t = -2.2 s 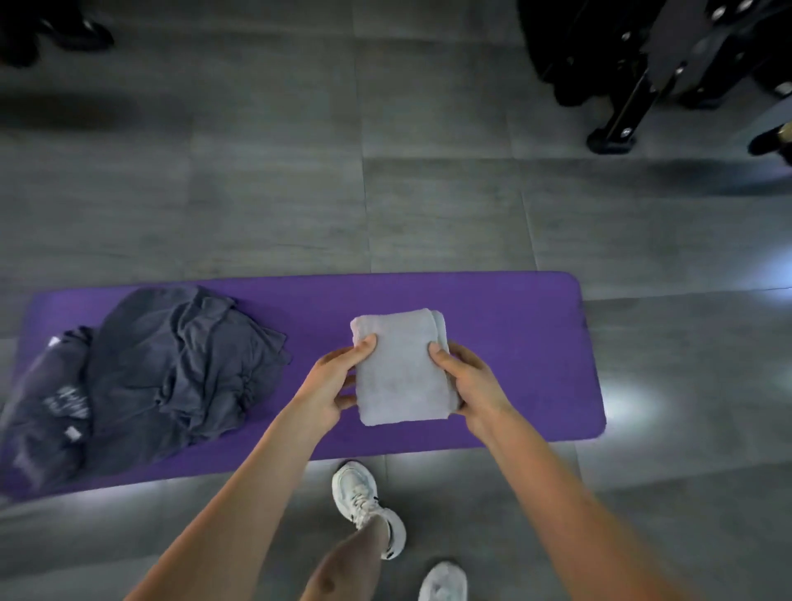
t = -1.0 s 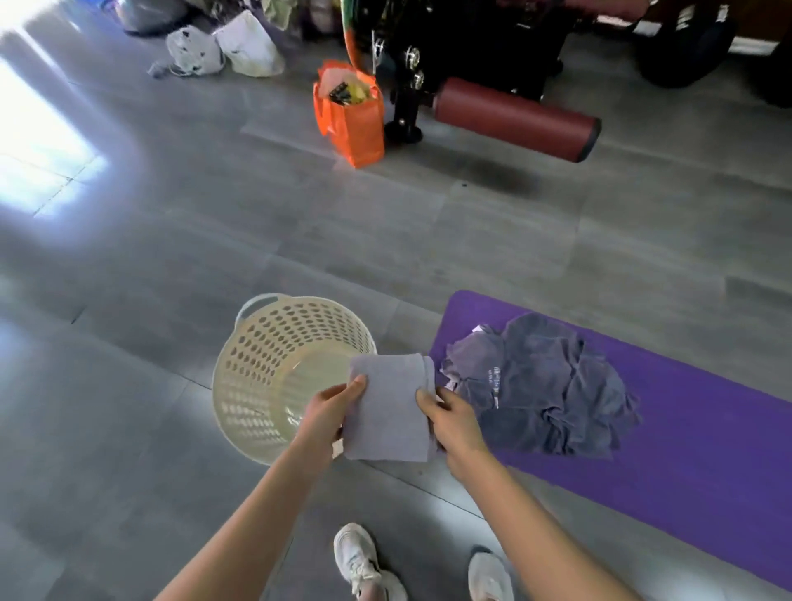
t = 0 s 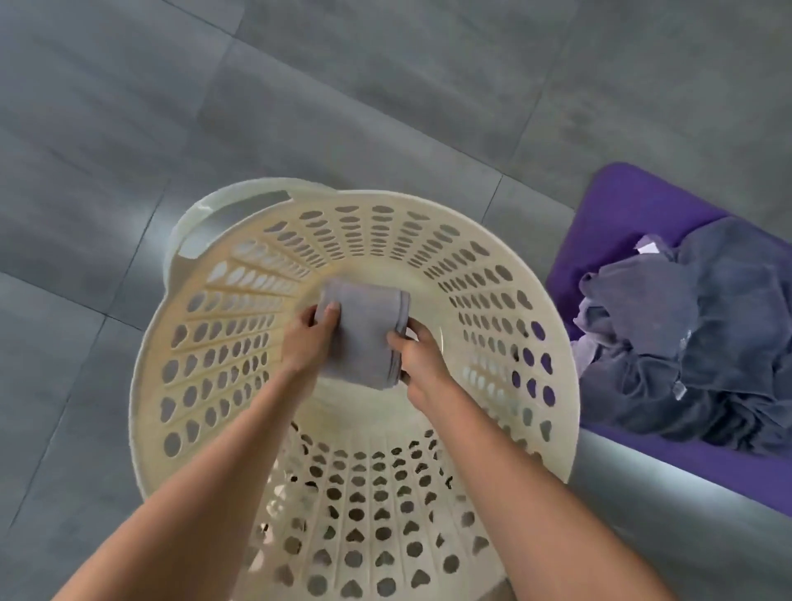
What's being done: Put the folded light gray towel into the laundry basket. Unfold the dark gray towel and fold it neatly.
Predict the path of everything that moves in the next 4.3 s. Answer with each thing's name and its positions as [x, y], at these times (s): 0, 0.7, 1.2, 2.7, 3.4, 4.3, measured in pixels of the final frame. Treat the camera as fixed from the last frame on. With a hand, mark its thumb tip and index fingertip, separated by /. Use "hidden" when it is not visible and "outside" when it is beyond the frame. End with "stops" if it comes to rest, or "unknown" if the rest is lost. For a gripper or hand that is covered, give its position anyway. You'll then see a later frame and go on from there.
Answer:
folded light gray towel: [363, 333] [344, 303] [348, 308] hidden hidden hidden
dark gray towel with white logo: [757, 353] [757, 353] [757, 353] [757, 353] [761, 349] outside
left hand: [335, 302]/[334, 305] [336, 321]/[347, 289] [337, 320]/[356, 285] outside [767, 394]/[766, 389] outside
right hand: [386, 333]/[394, 317] [361, 309]/[373, 298] [388, 325]/[394, 322] outside outside outside

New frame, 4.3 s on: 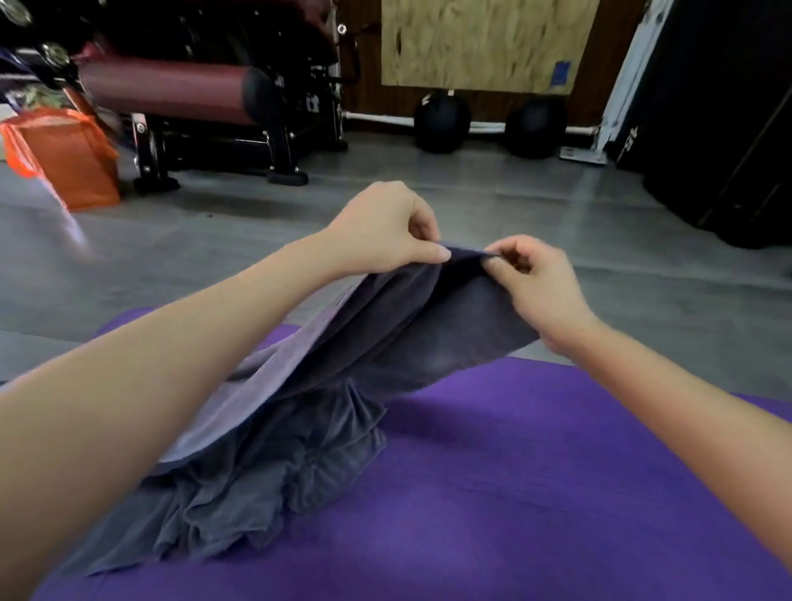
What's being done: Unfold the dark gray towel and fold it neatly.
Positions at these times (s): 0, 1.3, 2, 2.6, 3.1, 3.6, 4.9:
dark gray towel with white logo: [365, 335] [511, 548] [519, 552] [585, 558] [701, 540] [648, 496] [675, 518]
left hand: [449, 254]/[435, 253] [543, 461]/[539, 467] [545, 457]/[538, 449] [634, 466]/[635, 464] [718, 421]/[714, 421] [766, 574]/[776, 554] outside
right hand: [482, 262]/[478, 262] [701, 478]/[713, 477] [760, 526]/[774, 540] outside outside outside outside

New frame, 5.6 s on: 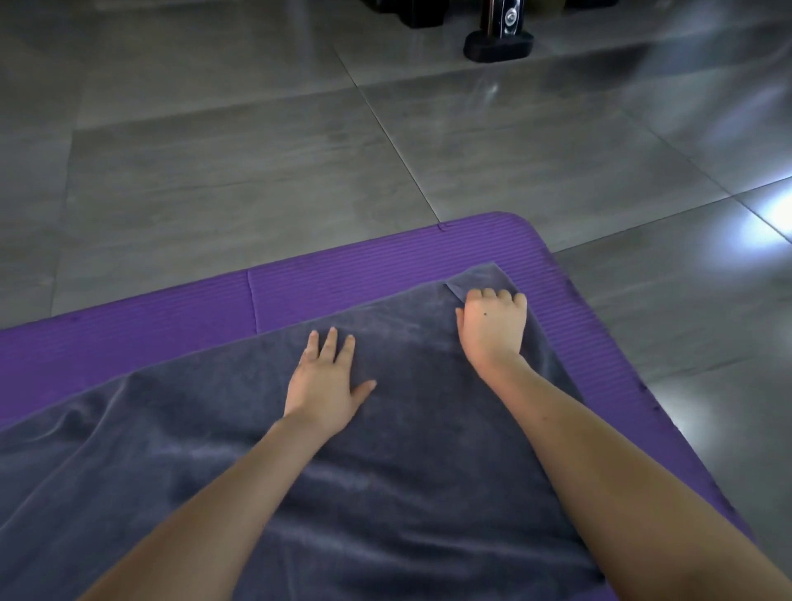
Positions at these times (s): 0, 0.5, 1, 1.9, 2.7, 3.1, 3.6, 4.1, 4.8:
dark gray towel with white logo: [235, 440] [219, 434] [222, 528] [85, 518] [58, 583] [22, 592] [47, 540] outside outside
left hand: [375, 371]/[351, 325] [375, 372]/[355, 323] [226, 489]/[245, 462] outside outside outside outside outside outside
right hand: [465, 309]/[476, 305] [462, 292]/[466, 296] [385, 392]/[363, 362] outside outside outside outside outside outside

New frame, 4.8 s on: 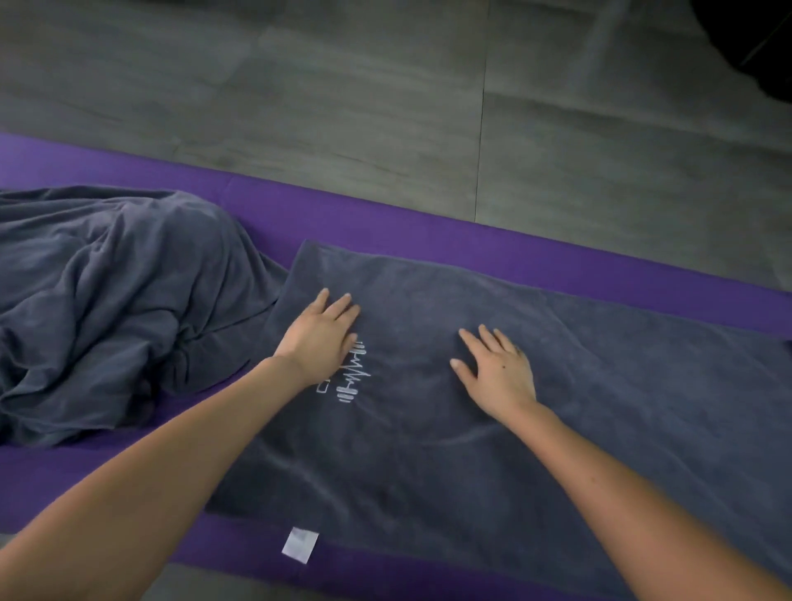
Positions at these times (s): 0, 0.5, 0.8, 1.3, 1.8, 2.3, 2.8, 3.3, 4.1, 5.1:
dark gray towel with white logo: [569, 427] [515, 410] [521, 405] [560, 402] [566, 402] [555, 400] [570, 399] [659, 446] [568, 423] [586, 416]
left hand: [355, 330]/[356, 302] [387, 300]/[384, 270] [450, 310]/[454, 277] [615, 360]/[569, 336] [606, 370]/[577, 347] [668, 387]/[641, 364] [771, 488]/[744, 454] [664, 454]/[619, 419] [216, 460]/[219, 471] [393, 261]/[393, 235]
right hand: [455, 357]/[464, 327] [468, 313]/[483, 288] [576, 329]/[575, 320] [681, 320]/[681, 306] [695, 317]/[696, 311] [754, 327]/[750, 323] outside [746, 388]/[704, 351] [418, 444]/[407, 427] [469, 458]/[474, 456]

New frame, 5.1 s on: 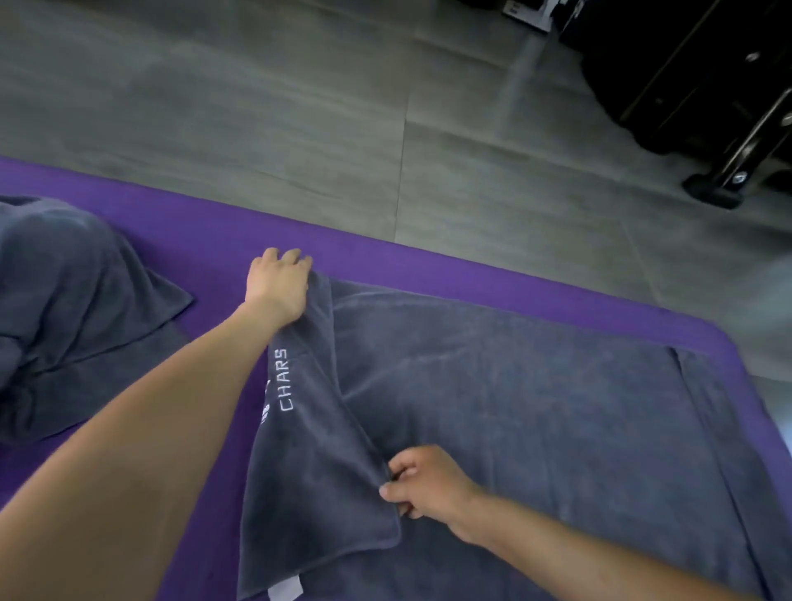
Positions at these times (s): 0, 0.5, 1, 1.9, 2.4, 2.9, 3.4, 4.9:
dark gray towel with white logo: [495, 434] [475, 442] [485, 445] [661, 472] [708, 469] [666, 458] [642, 460] [634, 441]
left hand: [304, 280]/[306, 254] [297, 286]/[293, 281] [301, 263]/[301, 261] [652, 260]/[678, 264] [726, 310]/[752, 313] [696, 352]/[693, 343] [545, 347]/[533, 337] [551, 495]/[517, 477]
right hand: [380, 490]/[383, 487] [404, 470]/[408, 462] [409, 470]/[413, 462] [782, 569]/outside outside outside [743, 419]/[741, 423] [752, 470]/[754, 469]

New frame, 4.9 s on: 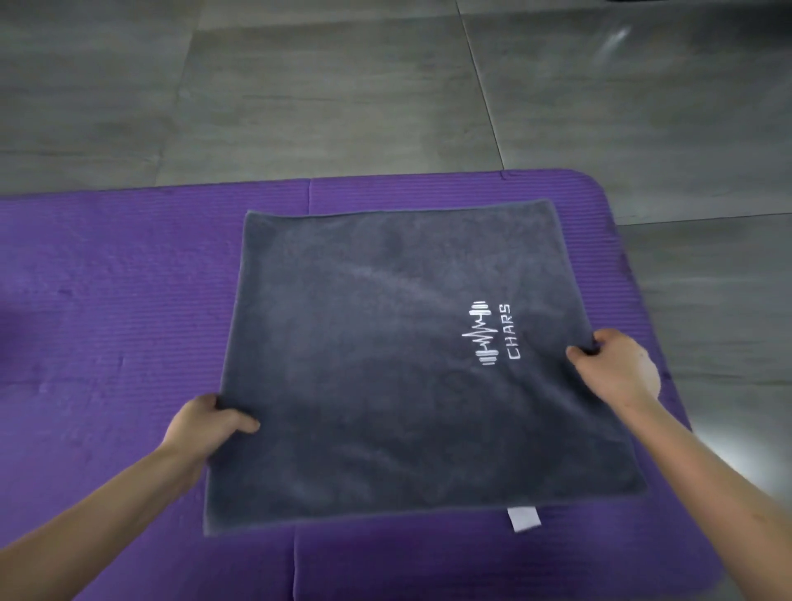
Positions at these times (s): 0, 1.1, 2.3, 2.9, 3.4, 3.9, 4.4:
dark gray towel with white logo: [408, 347] [310, 412] [352, 448] [374, 386] [381, 361] [375, 358] [377, 416]
left hand: [262, 430]/[253, 415] outside outside [197, 330]/[207, 318] [226, 287]/[228, 278] [280, 479]/[278, 445] [208, 510]/[230, 496]
right hand: [573, 347]/[584, 345] [484, 494]/[486, 488] [581, 539]/[567, 554] [504, 289]/[503, 274] [480, 259]/[477, 252] [459, 428]/[462, 399] [536, 461]/[509, 455]

